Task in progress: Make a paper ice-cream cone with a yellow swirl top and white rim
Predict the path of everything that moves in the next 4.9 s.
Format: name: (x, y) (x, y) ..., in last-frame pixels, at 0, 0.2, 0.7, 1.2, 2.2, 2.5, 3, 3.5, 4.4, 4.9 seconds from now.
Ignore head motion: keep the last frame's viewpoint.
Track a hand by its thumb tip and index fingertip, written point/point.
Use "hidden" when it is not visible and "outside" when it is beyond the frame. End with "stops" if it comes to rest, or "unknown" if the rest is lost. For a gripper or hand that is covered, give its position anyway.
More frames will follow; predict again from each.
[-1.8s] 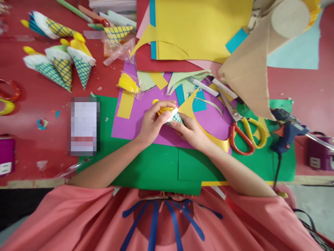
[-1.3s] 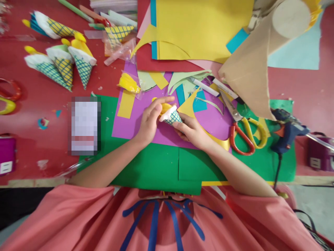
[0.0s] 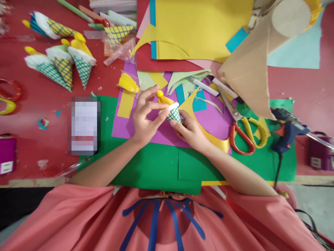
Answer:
paper ice-cream cone with green lattice, white rim and yellow swirl top: (171, 109) (172, 107) (175, 117) (172, 119) (166, 118) stops
left hand: (168, 113)/(167, 104) (161, 114)/(158, 84) (172, 115)/(171, 93) (173, 112)/(171, 97) (171, 107)/(172, 99) (172, 107)/(172, 101) (172, 105)/(172, 101) stops
right hand: (169, 120)/(170, 115) (173, 117)/(173, 119) (176, 116)/(174, 122) (171, 120)/(165, 123) (176, 133)/(169, 120) (175, 133)/(168, 118) (175, 132)/(168, 119) (173, 138)/(168, 124) (173, 137)/(170, 125) (174, 137)/(173, 126)

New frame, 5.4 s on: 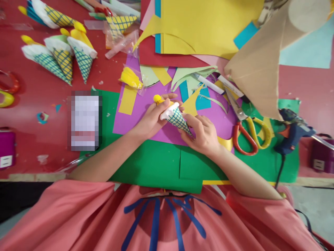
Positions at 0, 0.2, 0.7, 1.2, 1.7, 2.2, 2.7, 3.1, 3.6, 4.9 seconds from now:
left hand: (172, 96)/(177, 97) (174, 101)/(179, 98) (175, 102)/(178, 106) (177, 100)/(179, 106) (176, 98)/(180, 106) (176, 99)/(178, 105) (176, 99)/(179, 105) (175, 104)/(178, 103) (179, 111)/(173, 86) (179, 104)/(173, 87)
right hand: (180, 128)/(181, 116) (178, 130)/(179, 118) (173, 142)/(175, 131) (172, 140)/(173, 129) (172, 139)/(173, 127) (172, 140)/(173, 128) (175, 141)/(174, 131) (176, 132)/(181, 117) (177, 132)/(184, 120) (173, 140)/(173, 129)

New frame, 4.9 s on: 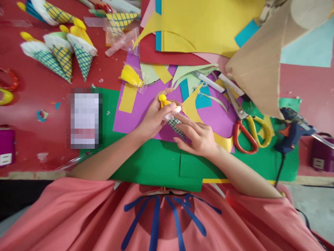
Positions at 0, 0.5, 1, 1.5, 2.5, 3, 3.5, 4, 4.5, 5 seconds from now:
left hand: (179, 102)/(174, 85) (179, 101)/(173, 85) (177, 101)/(174, 88) (177, 99)/(173, 85) (174, 99)/(180, 105) (176, 99)/(179, 105) (176, 99)/(178, 105) (175, 99)/(177, 104) stops
right hand: (173, 138)/(174, 127) (174, 136)/(176, 128) (174, 138)/(175, 128) (175, 140)/(175, 130) (176, 138)/(179, 128) (173, 140)/(176, 128) (173, 139)/(175, 128) (173, 140)/(174, 129) (174, 140)/(176, 133) (179, 141)/(177, 136)

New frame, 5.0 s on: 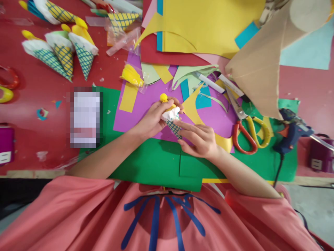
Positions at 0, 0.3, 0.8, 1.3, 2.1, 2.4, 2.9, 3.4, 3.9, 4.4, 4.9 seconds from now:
left hand: (175, 97)/(176, 103) (168, 91)/(175, 100) (174, 95)/(180, 98) (175, 97)/(178, 104) (173, 98)/(178, 98) (172, 98)/(177, 98) (173, 98)/(178, 99) (177, 98)/(177, 100) (174, 95)/(177, 101) (170, 98)/(173, 96) (175, 97)/(177, 100)
right hand: (179, 141)/(178, 135) (178, 134)/(182, 122) (177, 131)/(180, 124) (170, 140)/(173, 133) (173, 135)/(176, 129) (173, 135)/(176, 129) (176, 134)/(179, 130) (175, 136)/(176, 129) (175, 140)/(176, 133) stops

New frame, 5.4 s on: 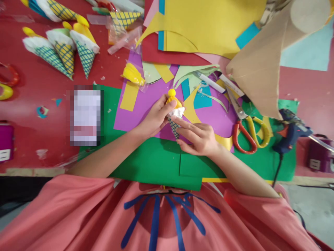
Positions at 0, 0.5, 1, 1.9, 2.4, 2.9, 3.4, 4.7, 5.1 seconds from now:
left hand: (179, 97)/(178, 102) (174, 96)/(177, 100) (177, 107)/(176, 100) (173, 93)/(175, 100) (175, 93)/(177, 104) (176, 94)/(177, 104) (176, 93)/(176, 104) (173, 91)/(183, 102) (178, 98)/(186, 106)
right hand: (177, 139)/(177, 134) (182, 134)/(182, 131) (177, 132)/(191, 130) (176, 135)/(174, 131) (175, 135)/(174, 127) (175, 135)/(175, 129) (175, 136)/(176, 130) (179, 130)/(186, 130) (173, 137)/(176, 128)

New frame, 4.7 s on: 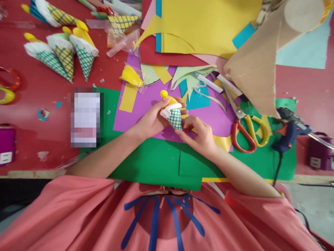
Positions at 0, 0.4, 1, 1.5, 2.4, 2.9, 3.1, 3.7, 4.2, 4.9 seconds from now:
left hand: (171, 92)/(181, 103) (175, 99)/(183, 106) (173, 94)/(182, 105) (170, 91)/(180, 103) (173, 97)/(181, 105) (171, 92)/(180, 104) (167, 91)/(178, 101) (170, 94)/(178, 98) (175, 96)/(180, 105) (175, 95)/(181, 106)
right hand: (177, 130)/(185, 130) (171, 137)/(174, 129) (172, 137)/(176, 129) (177, 139)/(179, 136) (178, 134)/(178, 128) (177, 134)/(178, 130) (180, 134)/(183, 127) (177, 130)/(184, 117) (172, 138)/(174, 130) (172, 137)/(174, 127)

